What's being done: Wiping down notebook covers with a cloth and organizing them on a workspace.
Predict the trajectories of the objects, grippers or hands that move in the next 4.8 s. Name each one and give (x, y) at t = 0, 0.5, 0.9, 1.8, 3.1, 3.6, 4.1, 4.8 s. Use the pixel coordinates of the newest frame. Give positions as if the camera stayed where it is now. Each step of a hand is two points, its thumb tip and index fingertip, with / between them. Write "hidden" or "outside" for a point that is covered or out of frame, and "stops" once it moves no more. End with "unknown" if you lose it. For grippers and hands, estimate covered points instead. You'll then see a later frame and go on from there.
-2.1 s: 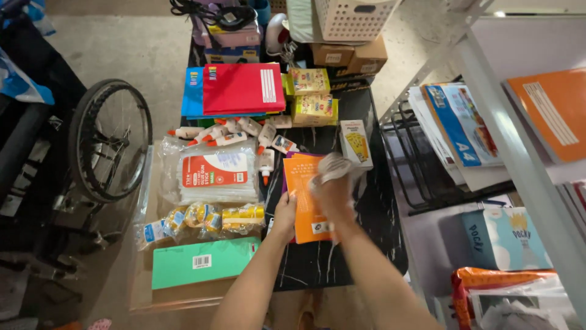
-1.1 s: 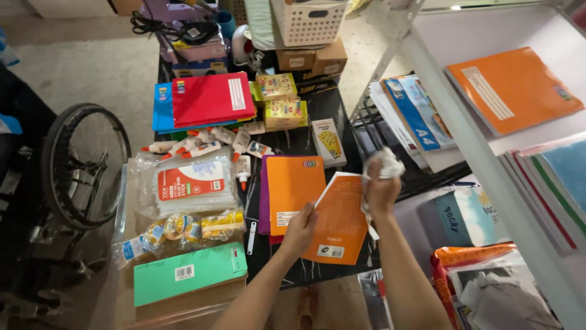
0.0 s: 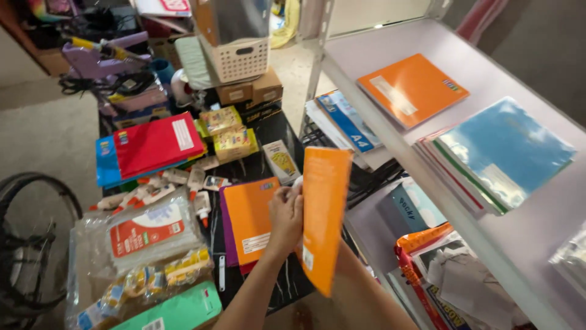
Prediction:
striped white cloth: (299, 184) (426, 104) (472, 70) (271, 174) (246, 194) (274, 183) (257, 214) (250, 175)
orange notebook: (324, 215) (395, 58) (421, 59) (378, 85) stops
left hand: (299, 196)/(297, 185) (317, 86)/(324, 67) (367, 53)/(366, 43) (249, 219)/(230, 211) (245, 228)/(231, 216) stops
right hand: (314, 203)/(305, 189) (445, 70)/(446, 64) (470, 56)/(482, 45) (258, 190)/(257, 173) (237, 215)/(231, 203) (262, 196)/(262, 180) (259, 238)/(251, 219) (237, 189)/(235, 175)

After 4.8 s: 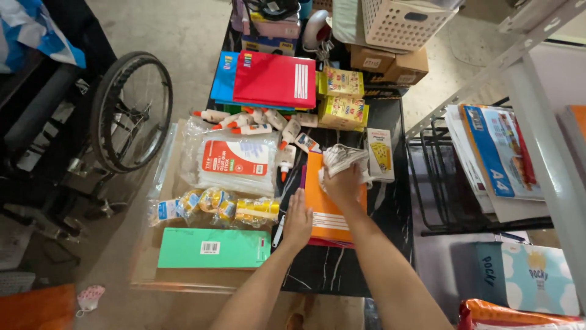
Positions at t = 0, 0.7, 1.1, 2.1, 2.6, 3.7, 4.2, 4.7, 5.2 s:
striped white cloth: (342, 161) (336, 187) (366, 214) (337, 176) (359, 184) (369, 237) (403, 219) (332, 225) (363, 190)
orange notebook: (331, 200) (331, 200) (331, 200) (331, 200) (331, 200) (345, 195) (379, 194) (336, 197) (337, 199)
left hand: (310, 208)/(300, 189) (308, 204)/(300, 187) (309, 206)/(303, 187) (309, 204)/(304, 188) (313, 206)/(307, 189) (320, 209)/(315, 191) (348, 195)/(361, 196) (311, 198)/(309, 190) (314, 199)/(309, 184)
right hand: (323, 168)/(327, 153) (311, 194)/(321, 184) (347, 222)/(355, 207) (312, 181)/(324, 173) (336, 183)/(346, 170) (360, 227)/(365, 220) (387, 225)/(392, 215) (320, 240)/(318, 223) (347, 195)/(355, 183)

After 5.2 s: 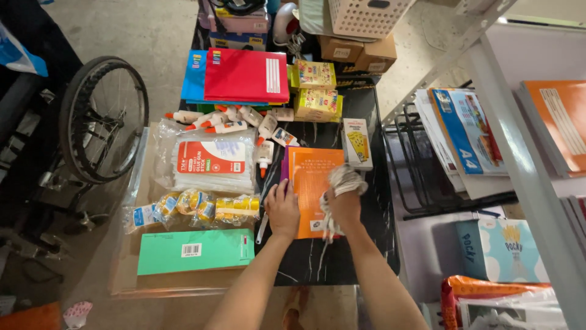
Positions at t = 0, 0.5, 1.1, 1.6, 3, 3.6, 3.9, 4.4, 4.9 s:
striped white cloth: (344, 185) (329, 171) (310, 164) (343, 172) (363, 239) (346, 231) (377, 257) outside (580, 181)
orange notebook: (317, 191) (317, 191) (317, 191) (317, 191) (317, 191) (324, 190) (351, 173) outside outside
left hand: (297, 198)/(291, 184) (297, 198)/(291, 183) (297, 199)/(292, 183) (299, 199)/(293, 183) (298, 207)/(290, 189) (303, 195)/(313, 187) (316, 161)/(318, 154) (563, 57)/(562, 55) (556, 78)/(554, 78)
right hand: (329, 191)/(337, 178) (318, 178)/(328, 161) (299, 177)/(300, 163) (328, 178)/(336, 162) (357, 232)/(361, 225) (350, 205)/(348, 194) (378, 233)/(376, 214) outside (571, 174)/outside

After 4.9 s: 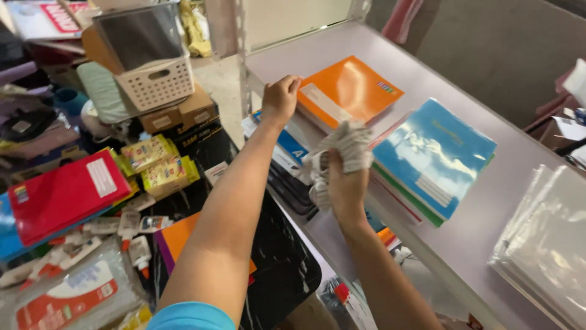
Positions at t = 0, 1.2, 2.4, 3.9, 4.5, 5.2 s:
striped white cloth: (339, 154) (194, 280) (201, 280) (187, 248) (166, 253) (208, 230)
orange notebook: (350, 92) (235, 139) stops
left hand: (299, 82)/(299, 81) (186, 289)/(165, 277) (184, 286)/(161, 277) (183, 287)/(163, 276) (182, 287)/(166, 275) (177, 289)/(162, 277)
right hand: (331, 152)/(341, 134) (195, 305)/(186, 282) (200, 297)/(188, 279) (168, 268)/(176, 255) (151, 272)/(152, 258) (191, 249)/(184, 228)

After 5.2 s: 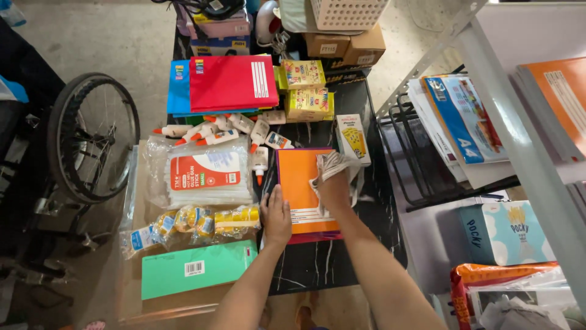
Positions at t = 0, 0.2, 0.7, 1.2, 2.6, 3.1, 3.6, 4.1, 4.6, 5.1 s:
striped white cloth: (335, 169) (312, 187) (315, 205) (315, 180) (387, 213) (330, 219) (326, 163) (315, 157) (334, 174) (346, 200)
orange notebook: (306, 191) (306, 191) (306, 191) (306, 191) (348, 183) (306, 193) stops
left hand: (286, 203)/(278, 187) (286, 203)/(277, 186) (285, 203)/(279, 185) (287, 207)/(280, 187) (338, 207)/(331, 197) (286, 202)/(280, 190) (287, 199)/(283, 188) stops
right hand: (313, 177)/(316, 156) (291, 204)/(300, 184) (300, 228)/(295, 207) (291, 188)/(295, 173) (374, 217)/(379, 204) (321, 223)/(317, 212) (307, 169)/(315, 156) (294, 161)/(301, 156) (317, 180)/(321, 165) (332, 205)/(339, 191)

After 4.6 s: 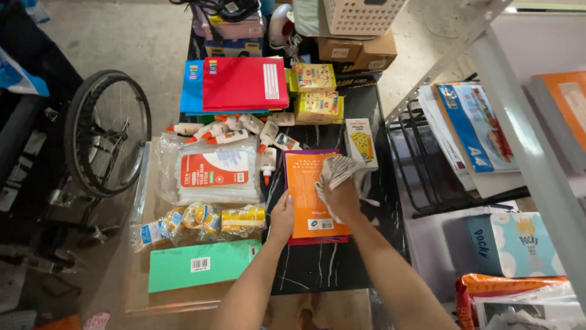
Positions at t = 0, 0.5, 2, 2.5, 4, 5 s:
striped white cloth: (342, 174) (352, 201) (342, 196) (345, 245) outside outside
orange notebook: (314, 194) (317, 192) (315, 194) (345, 193) outside outside
left hand: (291, 196)/(293, 188) (291, 195)/(293, 188) (292, 197)/(291, 187) (340, 203)/(344, 196) outside/(585, 14) (377, 95)/(375, 87)
right hand: (324, 180)/(329, 165) (337, 206)/(346, 192) (315, 201)/(326, 187) (349, 213)/(343, 206) outside outside

